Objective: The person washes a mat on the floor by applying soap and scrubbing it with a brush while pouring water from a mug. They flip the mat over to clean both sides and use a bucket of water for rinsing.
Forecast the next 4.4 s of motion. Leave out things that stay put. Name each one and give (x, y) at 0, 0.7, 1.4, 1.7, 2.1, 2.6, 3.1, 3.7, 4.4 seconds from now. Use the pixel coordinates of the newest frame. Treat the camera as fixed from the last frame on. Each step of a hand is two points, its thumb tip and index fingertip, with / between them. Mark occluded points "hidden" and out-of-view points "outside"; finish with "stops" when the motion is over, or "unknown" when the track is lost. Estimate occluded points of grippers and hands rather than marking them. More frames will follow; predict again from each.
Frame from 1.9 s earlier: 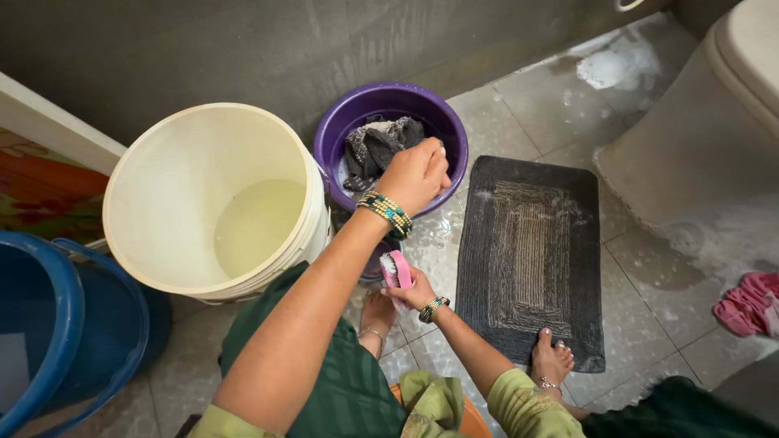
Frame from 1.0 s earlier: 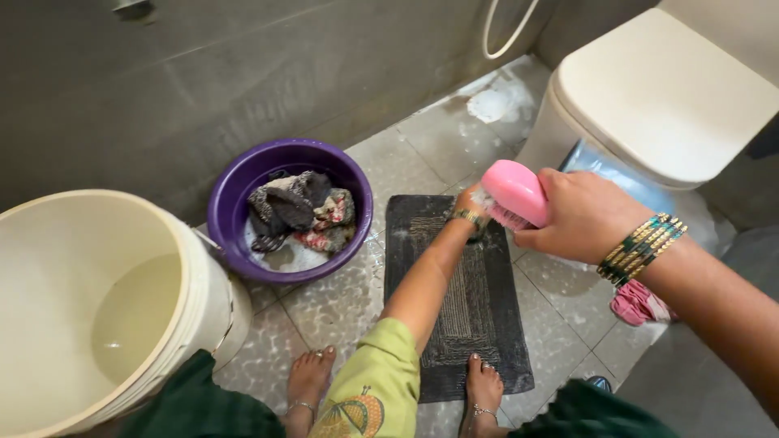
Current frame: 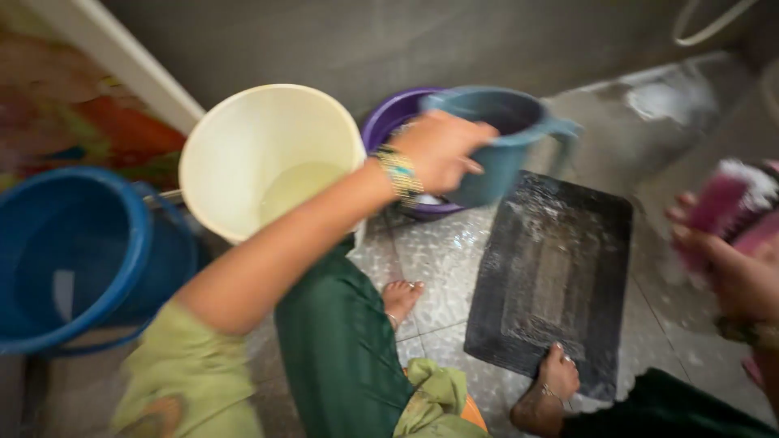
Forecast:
pink scrub brush: (730, 213) (746, 265) (709, 238) (698, 243) (629, 245) (589, 195) (601, 224) (601, 223) (550, 254)
blue plastic mug: (489, 144) (292, 223) (287, 185) (252, 136) (423, 154) (571, 260) (428, 255) (391, 245) (385, 236)
left hand: (461, 158)/(478, 147) (304, 228)/(307, 201) (291, 212)/(289, 201) (258, 184)/(272, 162) (379, 204)/(407, 189) (584, 266)/(589, 252) (397, 278)/(396, 278) (371, 277)/(369, 276) (461, 331)/(480, 316)
right hand: (661, 263)/(663, 236) (695, 286)/(709, 286) (666, 264)/(690, 255) (660, 274)/(687, 262) (603, 248)/(613, 249) (579, 238)/(575, 228) (586, 233)/(610, 225) (592, 222)/(609, 212) (552, 274)/(562, 248)

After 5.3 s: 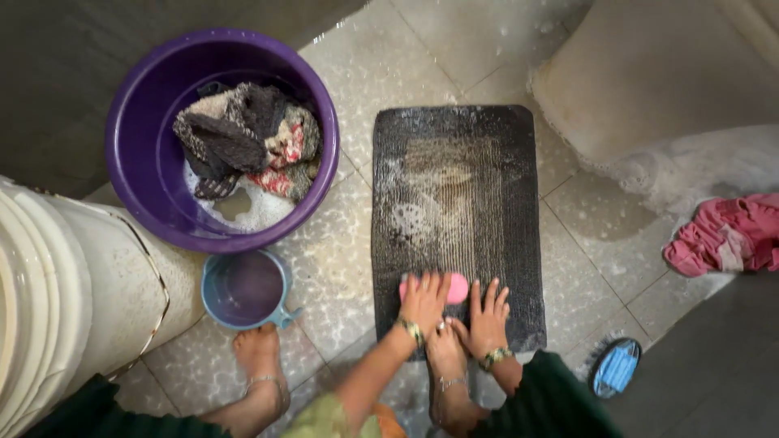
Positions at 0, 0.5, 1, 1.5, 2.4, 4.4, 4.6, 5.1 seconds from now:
pink scrub brush: (433, 288) (429, 201) (430, 287) (429, 169) (418, 166) (399, 201) (424, 259) (424, 270)
left hand: (444, 299)/(447, 273) (439, 206)/(440, 182) (441, 291)/(448, 263) (437, 178)/(446, 149) (431, 177)/(436, 148) (385, 299)/(343, 235) stops
right hand: (450, 317)/(479, 277) (453, 329)/(475, 283) (451, 327)/(475, 282) (451, 327)/(475, 283) (455, 323)/(471, 286) (415, 199)/(422, 204) (425, 263)/(435, 254) (435, 268)/(443, 263)

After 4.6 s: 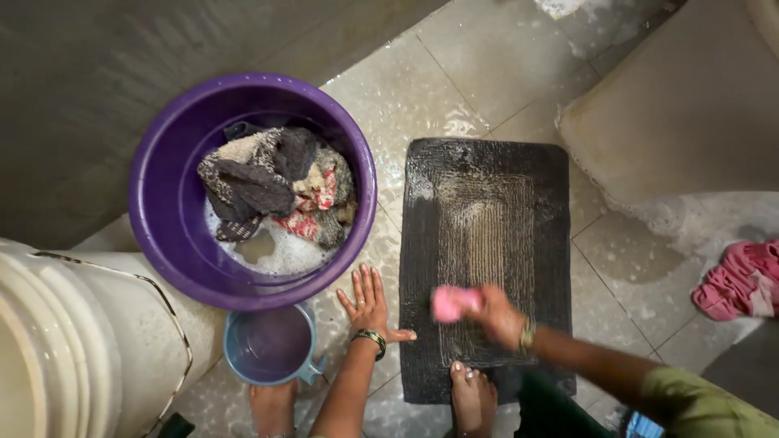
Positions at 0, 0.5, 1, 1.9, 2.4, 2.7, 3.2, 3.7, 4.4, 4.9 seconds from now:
pink scrub brush: (455, 303) (453, 313) (469, 290) (566, 287) (587, 270) (483, 317) (475, 300) (517, 263) (472, 262) (530, 241)
left hand: (411, 340)/(369, 268) (411, 342)/(370, 269) (432, 345)/(425, 274) (437, 347)/(431, 271) stops
right hand: (457, 309)/(466, 298) (465, 313)/(471, 306) (479, 316)/(477, 299) (557, 305)/(578, 277) (578, 289)/(595, 260) (501, 319)/(506, 328) (491, 305)/(502, 299) (518, 277)/(538, 263) (486, 278)/(486, 270) (526, 255)/(537, 253)

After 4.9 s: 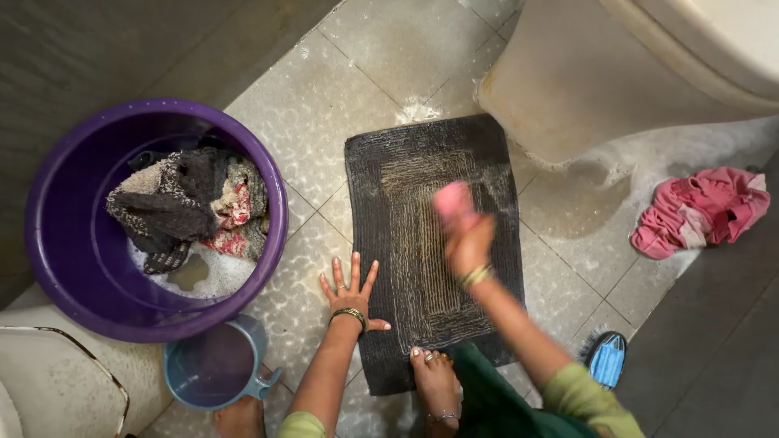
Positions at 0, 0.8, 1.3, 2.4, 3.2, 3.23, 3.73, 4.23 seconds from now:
pink scrub brush: (455, 207) (505, 236) (522, 250) (449, 262) (428, 253) (433, 253) (482, 232) (452, 252)
blue plastic mug: (214, 361) (214, 361) (214, 361) (257, 334) (284, 348) (276, 348) (207, 354) (189, 366)
dark grey and beige mat: (435, 252) (435, 250) (437, 259) (431, 278) stops
left hand: (388, 331)/(374, 261) (371, 269)/(351, 250) (358, 270)/(354, 276) (294, 349)/(296, 346) (314, 374)/(312, 371) (305, 375)/(304, 372) (248, 370)/(247, 368) (349, 324)/(357, 296)
right hand: (454, 222)/(464, 218) (503, 236)/(509, 239) (518, 255)/(519, 251) (446, 274)/(452, 257) (435, 260)/(428, 253) (441, 258)/(431, 251) (482, 233)/(484, 235) (444, 257)/(454, 261)

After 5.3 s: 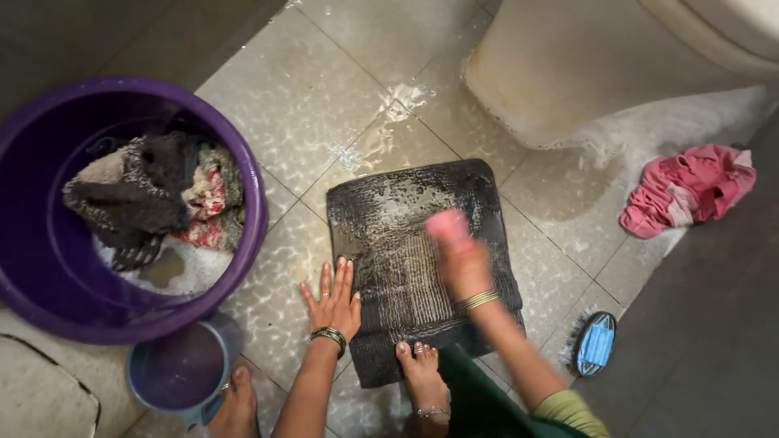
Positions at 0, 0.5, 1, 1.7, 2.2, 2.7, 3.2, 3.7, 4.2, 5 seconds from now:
pink scrub brush: (449, 231) (422, 242) (394, 257) (471, 180) (430, 169) (376, 164) (361, 185) (370, 217) (376, 211) (477, 184)
left hand: (355, 294)/(348, 261) (357, 292)/(350, 261) (359, 291)/(352, 262) (356, 291)/(351, 259) (353, 289)/(348, 257) (357, 289)/(352, 257) (362, 297)/(355, 265) (349, 260)/(343, 225) (341, 250)/(332, 219) (339, 249)/(330, 219)
right hand: (443, 252)/(447, 245) (430, 254)/(434, 265) (410, 258)/(418, 269) (458, 196)/(462, 196) (425, 189)/(429, 178) (388, 185)/(369, 163) (378, 202)/(366, 179) (375, 237)/(382, 211) (386, 224)/(385, 205) (464, 203)/(470, 174)

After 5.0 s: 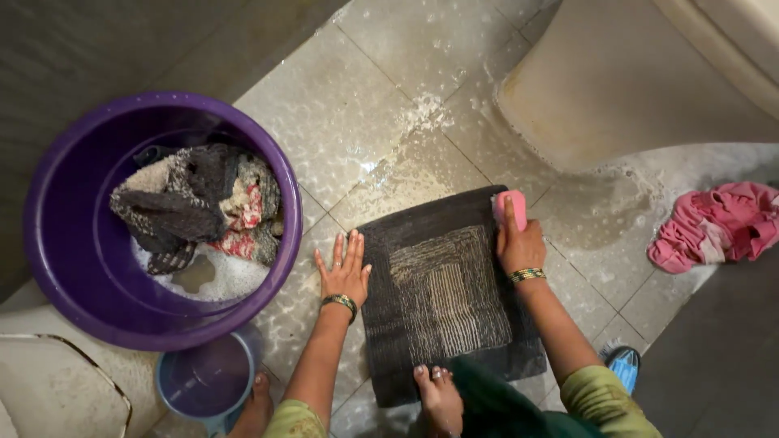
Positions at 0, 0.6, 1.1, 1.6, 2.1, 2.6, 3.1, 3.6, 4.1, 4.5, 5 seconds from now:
pink scrub brush: (510, 211) (523, 220) (518, 243) (498, 256) (455, 261) (394, 282) (389, 265) (539, 242) (500, 193) (446, 235) (434, 235)
dark grey and beige mat: (447, 293) (447, 293) (447, 293) (447, 293) (447, 293) (447, 293) (447, 293) (447, 293) (450, 268) stops
left hand: (368, 267)/(361, 237) (391, 305)/(365, 237) (397, 345)/(376, 267) (397, 341)/(377, 262) (402, 337)/(380, 260) (401, 340)/(382, 264) (396, 342)/(376, 265) (406, 327)/(381, 263) (401, 260)/(383, 218) (396, 321)/(375, 253) (399, 321)/(376, 254)
right hand: (496, 229)/(504, 200) (509, 238)/(517, 211) (503, 262)/(504, 237) (493, 279)/(489, 261) (465, 285)/(453, 272) (422, 289)/(421, 283) (408, 275)/(411, 271) (523, 246)/(545, 230) (494, 210)/(519, 182) (440, 253)/(442, 242) (439, 254)/(432, 234)

